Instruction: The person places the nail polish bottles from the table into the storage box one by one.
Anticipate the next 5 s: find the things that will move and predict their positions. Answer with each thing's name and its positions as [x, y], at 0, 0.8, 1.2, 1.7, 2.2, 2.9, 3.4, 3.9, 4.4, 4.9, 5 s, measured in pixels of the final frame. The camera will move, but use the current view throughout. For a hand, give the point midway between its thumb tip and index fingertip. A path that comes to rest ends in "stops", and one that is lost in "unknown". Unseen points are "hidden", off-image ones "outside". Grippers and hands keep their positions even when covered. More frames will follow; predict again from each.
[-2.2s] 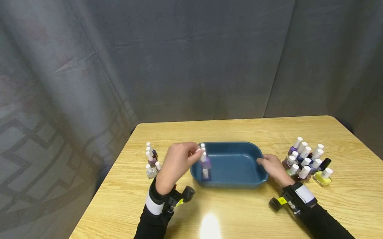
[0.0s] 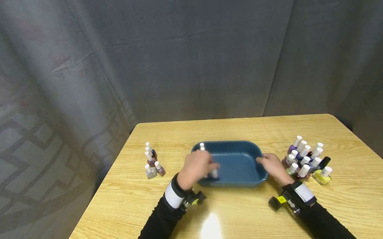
mauve pink nail polish bottle: [151, 160] [151, 160] [151, 161] [151, 157] [167, 149] [207, 148] [217, 159] [215, 166] stops
left hand: [216, 169] [145, 153] [148, 157] [146, 154] [162, 141] [208, 142] [222, 156] [220, 163] [217, 167] [219, 170] [218, 170]

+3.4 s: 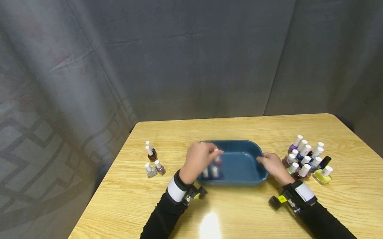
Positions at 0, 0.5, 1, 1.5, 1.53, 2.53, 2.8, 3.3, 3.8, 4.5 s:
mauve pink nail polish bottle: [217, 159] [216, 165] stops
dark brown nail polish bottle: [151, 155] [151, 155] [151, 155] [151, 155] [151, 155] [151, 155] [151, 155] [152, 155] [155, 151] [186, 142]
left hand: [223, 156] [221, 163] [218, 166] [219, 169] [219, 169] [167, 139] [147, 143] [149, 149] [152, 145] [183, 134]

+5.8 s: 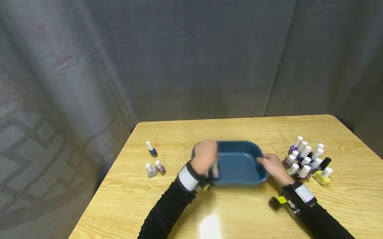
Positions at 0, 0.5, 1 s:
left hand: [217, 158] [217, 159] [204, 146]

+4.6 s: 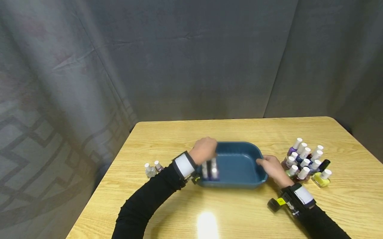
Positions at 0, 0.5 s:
left hand: [217, 157] [201, 148]

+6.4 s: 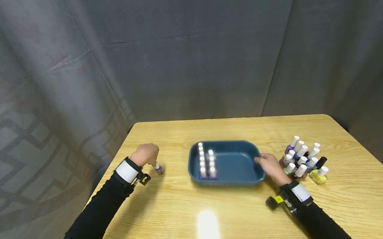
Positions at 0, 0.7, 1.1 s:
dusty plum nail polish bottle: [159, 169] [160, 165] [172, 148]
left hand: [154, 167] [157, 161] [170, 144]

